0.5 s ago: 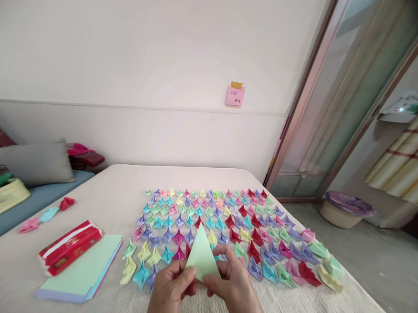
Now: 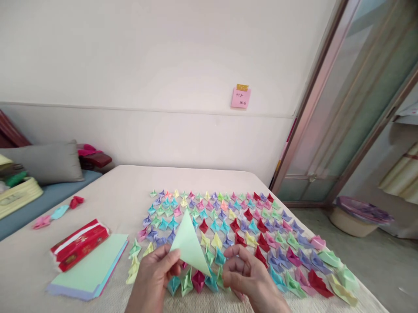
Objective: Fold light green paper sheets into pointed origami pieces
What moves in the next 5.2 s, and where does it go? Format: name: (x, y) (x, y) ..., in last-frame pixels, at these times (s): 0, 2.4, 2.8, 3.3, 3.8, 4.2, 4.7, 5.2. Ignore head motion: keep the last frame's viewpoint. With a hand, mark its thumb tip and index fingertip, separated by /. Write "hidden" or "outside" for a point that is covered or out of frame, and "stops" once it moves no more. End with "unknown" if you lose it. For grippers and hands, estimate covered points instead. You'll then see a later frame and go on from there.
light green origami paper: (189, 245) (212, 265) (213, 272) (207, 268) (220, 282) (219, 274) (204, 259) (176, 273)
left hand: (183, 247)/(182, 256) (213, 278)/(211, 283) (212, 284)/(214, 292) (202, 276)/(204, 287) (210, 279)/(203, 294) (209, 264)/(201, 279) (201, 262)/(202, 266) (186, 272)/(188, 260)
right hand: (221, 272)/(224, 258) (222, 269)/(228, 252) (225, 295)/(218, 261) (236, 283)/(230, 258) (224, 277)/(225, 265) (224, 269)/(225, 263) (225, 269)/(222, 251) (210, 283)/(202, 268)

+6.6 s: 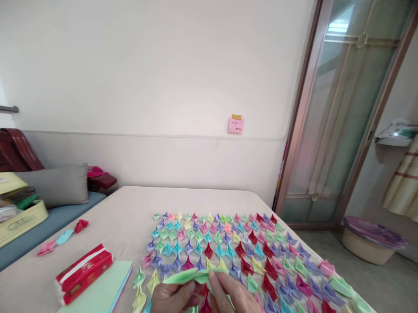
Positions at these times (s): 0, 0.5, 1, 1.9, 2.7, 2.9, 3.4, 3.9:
light green origami paper: hidden hidden (208, 279) (212, 276) (209, 294) (212, 294) (216, 307) outside

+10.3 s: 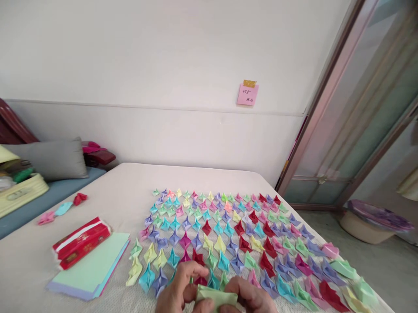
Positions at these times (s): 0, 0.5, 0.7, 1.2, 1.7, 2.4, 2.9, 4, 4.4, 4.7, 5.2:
light green origami paper: hidden (209, 299) (203, 303) (201, 299) (200, 294) (218, 271) (218, 267) (221, 276) (233, 299) (223, 303) (211, 311)

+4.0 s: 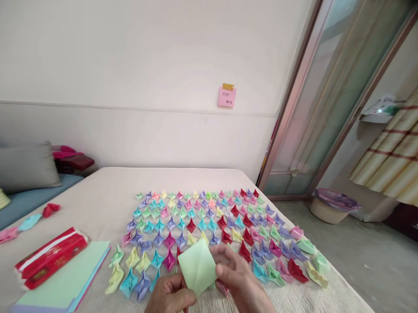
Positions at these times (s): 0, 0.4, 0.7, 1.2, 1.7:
light green origami paper: (197, 267) (208, 285) (199, 290) (188, 300) (204, 286)
right hand: (216, 262)/(212, 253) (212, 273)/(216, 257) (205, 288)/(208, 269) (197, 301)/(202, 284) (211, 277)/(214, 265)

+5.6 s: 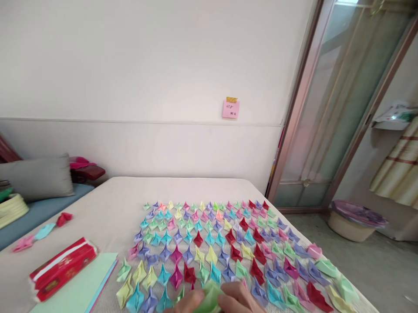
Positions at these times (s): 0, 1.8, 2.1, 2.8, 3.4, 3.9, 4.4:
light green origami paper: hidden hidden (211, 303) (208, 300) (207, 295) (204, 288) (205, 286)

